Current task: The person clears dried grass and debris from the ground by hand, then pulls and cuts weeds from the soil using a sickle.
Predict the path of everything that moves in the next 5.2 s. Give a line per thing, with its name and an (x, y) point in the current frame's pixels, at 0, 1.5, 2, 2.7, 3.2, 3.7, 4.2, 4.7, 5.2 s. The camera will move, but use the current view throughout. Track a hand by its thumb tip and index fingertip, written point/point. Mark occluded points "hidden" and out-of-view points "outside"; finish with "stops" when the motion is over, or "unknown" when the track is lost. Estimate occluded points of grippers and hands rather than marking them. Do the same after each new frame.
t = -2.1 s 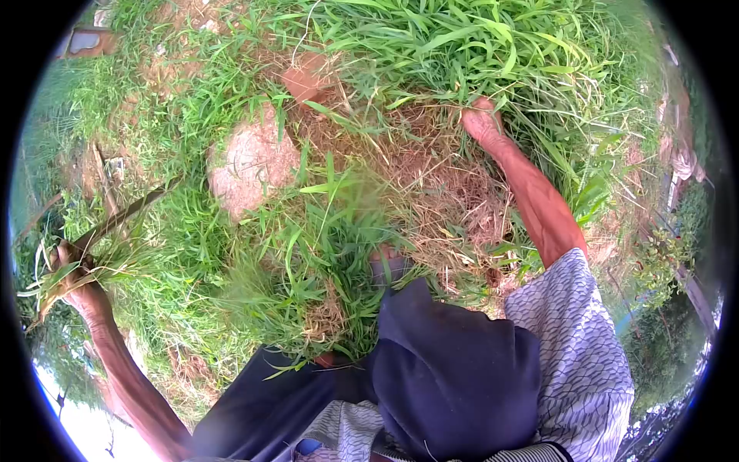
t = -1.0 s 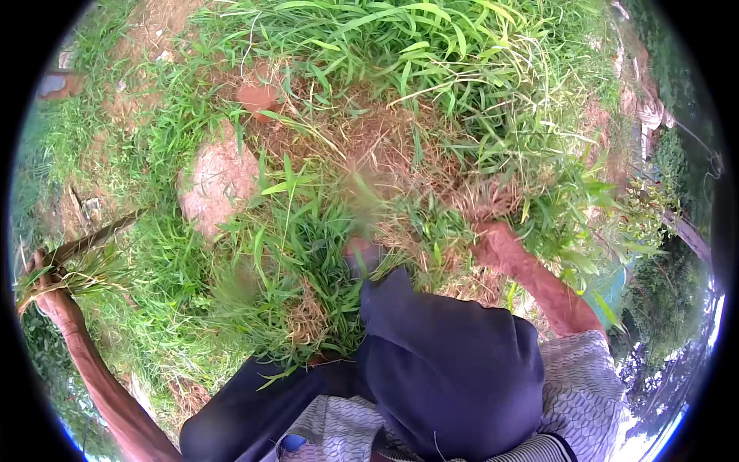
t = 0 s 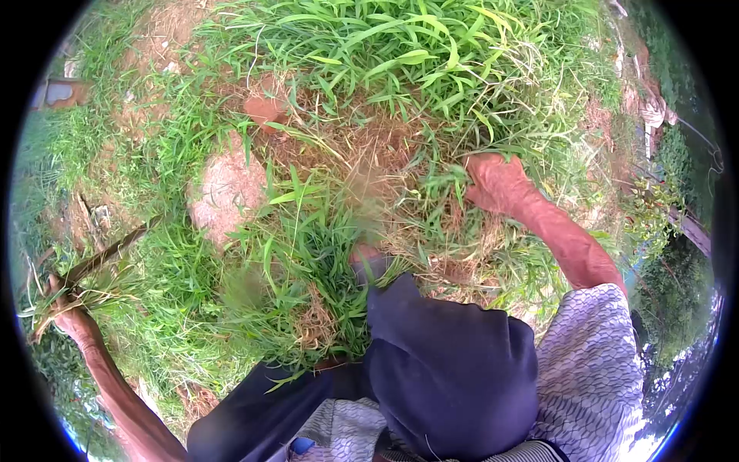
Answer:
bunch of green stalks with pale roots: (78, 298) (101, 318) (101, 323) (78, 302) (76, 301) (91, 318) stops
clump of loose cut grass: (462, 185) (393, 148) (393, 148) (393, 148) (426, 197) (337, 117) (329, 111) (335, 117) (346, 124)
left hand: (51, 281)/(54, 274) (70, 312)/(69, 300) (75, 315)/(68, 303) (58, 280)/(58, 276) (50, 284)/(52, 278) (61, 301)/(69, 301) (64, 301)/(71, 300) (66, 304)/(72, 300) (60, 300)/(67, 296)
right hand: (467, 189)/(482, 178) (359, 67)/(367, 63) (348, 47)/(357, 46) (382, 59)/(381, 60) (453, 244)/(466, 243) (327, 106)/(344, 73) (342, 89)/(348, 74) (346, 100)/(353, 100) (369, 89)/(368, 90)

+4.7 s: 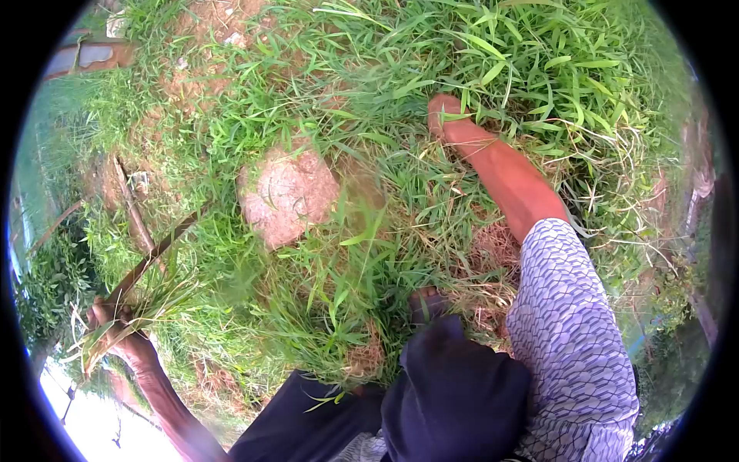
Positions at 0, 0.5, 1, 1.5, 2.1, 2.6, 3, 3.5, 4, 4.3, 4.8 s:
wooden-handled sickle: (141, 268) (142, 261) (139, 258) (143, 259) (141, 259) (125, 219) (133, 193) (128, 226) (126, 211) (130, 230) (134, 212)
bunch of green stalks with pale roots: (127, 323) (124, 321) (118, 314) (118, 315) (119, 311) (93, 241) (94, 175) (89, 252) (92, 231) (99, 249) (107, 226)
clump of loose cut grass: (416, 133) (425, 141) (421, 142) (395, 136) (396, 143) (489, 243) (528, 346) hidden hidden hidden hidden
tangle of dried grass: hidden hidden hidden hidden hidden (515, 344) (515, 344) (531, 282) (538, 314) (536, 322) (506, 317)
left hand: (98, 307)/(103, 299) (91, 305)/(98, 295) (86, 296)/(89, 287) (85, 298)/(95, 295) (84, 291)/(90, 285) (60, 209)/(80, 217) (66, 134)/(78, 160) (81, 230)/(93, 237) (74, 201)/(87, 207) (75, 225)/(97, 237) (84, 201)/(96, 210)
right hand: (430, 117)/(437, 118) (454, 108)/(452, 109) (442, 136)/(443, 135) (406, 162)/(426, 122) (424, 164)/(427, 165) (501, 289)/(504, 276) (501, 393)/(505, 381) (543, 249)/(559, 225) (509, 355)/(508, 352) (533, 374)/(530, 367) (527, 344)/(529, 334)

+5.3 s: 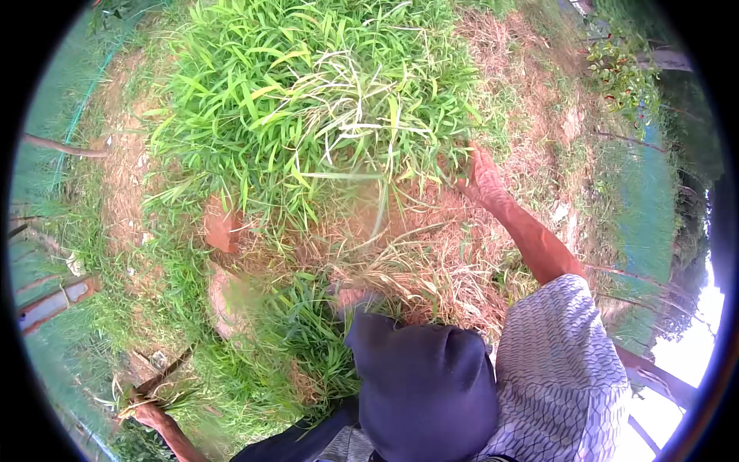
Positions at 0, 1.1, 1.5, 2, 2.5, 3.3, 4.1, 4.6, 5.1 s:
wooden-handled sickle: (159, 378) (174, 393) (176, 395) (170, 392) (140, 445) (193, 374) (213, 373) (244, 345) (237, 341)
bunch of green stalks with pale roots: (150, 402) (177, 428) (179, 435) (158, 415) (156, 457) (191, 430) (210, 450) (246, 457) (312, 456)
single green sprig: (375, 191) (361, 168) (329, 246) (307, 245) hidden hidden hidden hidden hidden
left hand: (130, 391)/(138, 391) (154, 420)/(166, 417) (161, 426)/(166, 420) (158, 403)/(155, 402) (145, 437)/(137, 439) (202, 428)/(193, 421) (224, 426)/(221, 428) (255, 434)/(245, 434) (331, 437)/(317, 432)
right hand: (460, 178)/(472, 140) (398, 150)/(376, 144) (363, 252)/(372, 254) (355, 223)/(348, 211) (358, 330)/(355, 321) (156, 325)/(166, 315) (212, 378)/(225, 371) (235, 350)/(250, 341) (242, 351)/(250, 334)

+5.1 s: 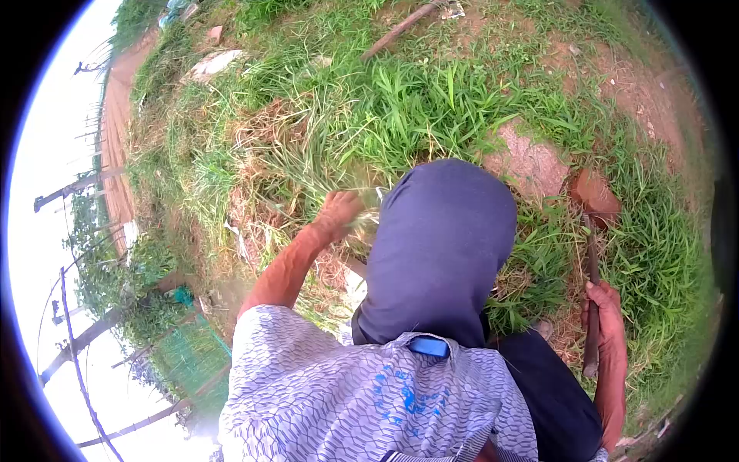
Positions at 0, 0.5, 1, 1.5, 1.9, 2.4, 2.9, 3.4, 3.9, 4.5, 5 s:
wooden-handled sickle: (593, 271) (589, 269) (630, 264) (644, 420) (571, 442) (539, 414) (563, 403) (585, 409) (628, 396) (623, 399) (568, 446)
bunch of green stalks with pale roots: (323, 191) (296, 194) (299, 189) hidden hidden hidden hidden hidden hidden hidden hidden
left hand: (352, 225)/(359, 206) (303, 208)/(311, 193) (330, 185)/(334, 170) (471, 186)/(477, 178) (528, 300)/(538, 286) (611, 343)/(606, 331) (605, 392)/(604, 384) (609, 360)/(610, 357) (616, 334)/(614, 332) (611, 312)/(612, 307) (603, 349)/(603, 337)
right hand: (591, 280)/(592, 288) (587, 279)/(586, 282) (628, 268)/(623, 268) (619, 412)/(620, 409) (550, 428)/(542, 429) (503, 412)/(496, 412) (521, 419)/(515, 421) (540, 420)/(532, 424) (565, 426)/(563, 433) (573, 416)/(566, 418) (549, 435)/(542, 434)

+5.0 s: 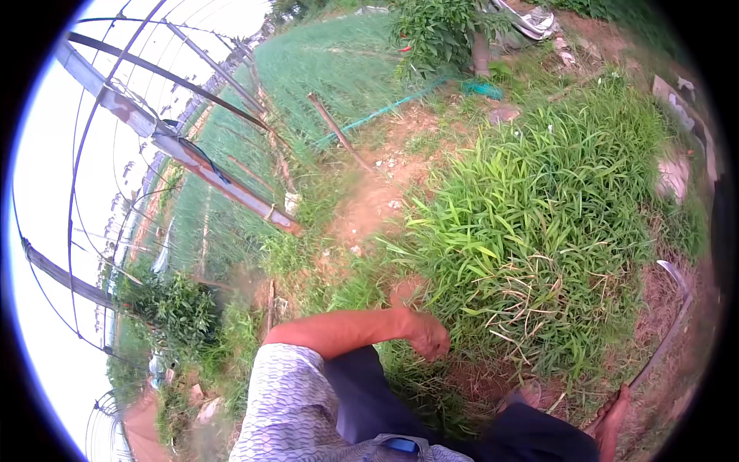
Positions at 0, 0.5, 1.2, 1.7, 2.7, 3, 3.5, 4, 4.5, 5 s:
wooden-handled sickle: (664, 341) (652, 350) (643, 376) (636, 384) (653, 337) (620, 349) (579, 407) (622, 332) (615, 334) (603, 358)
left hand: (432, 361)/(437, 352) (554, 379)/(554, 369) (608, 309)/(615, 298) (601, 314)/(600, 313) (620, 265)/(617, 262) (619, 294)/(613, 291) (586, 313)/(581, 309) (604, 254)/(612, 243) (591, 277)/(593, 272) (571, 319)/(570, 311)
right hand: (627, 383)/(619, 396) (624, 385)/(614, 398) (619, 393)/(606, 398) (601, 408)/(588, 416) (626, 356)/(613, 366) (597, 385)/(589, 393) (555, 443)/(549, 448) (603, 364)/(597, 373) (593, 375)/(589, 383) (577, 403)/(568, 411)

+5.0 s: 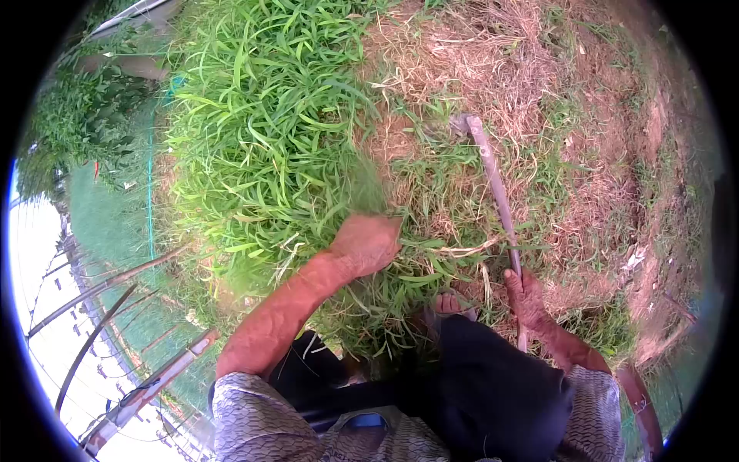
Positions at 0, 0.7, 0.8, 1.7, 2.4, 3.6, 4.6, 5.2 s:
wooden-handled sickle: (497, 191) (515, 115) (476, 163) (535, 160) (471, 252) (528, 172) (448, 172) (449, 263)
left hand: (391, 231)/(383, 222) (363, 291)/(371, 277) (366, 256)/(380, 228) (364, 240)/(355, 242) (358, 259)/(359, 229) (370, 283)/(363, 270) (337, 267)/(335, 225) (334, 266)/(328, 258)
right hand: (507, 271)/(509, 275) (502, 191)/(503, 199) (486, 237)/(497, 240) (516, 234)/(510, 243) (488, 320)/(497, 315) (505, 275)/(508, 279) (466, 254)/(479, 251) (470, 299)/(482, 292)

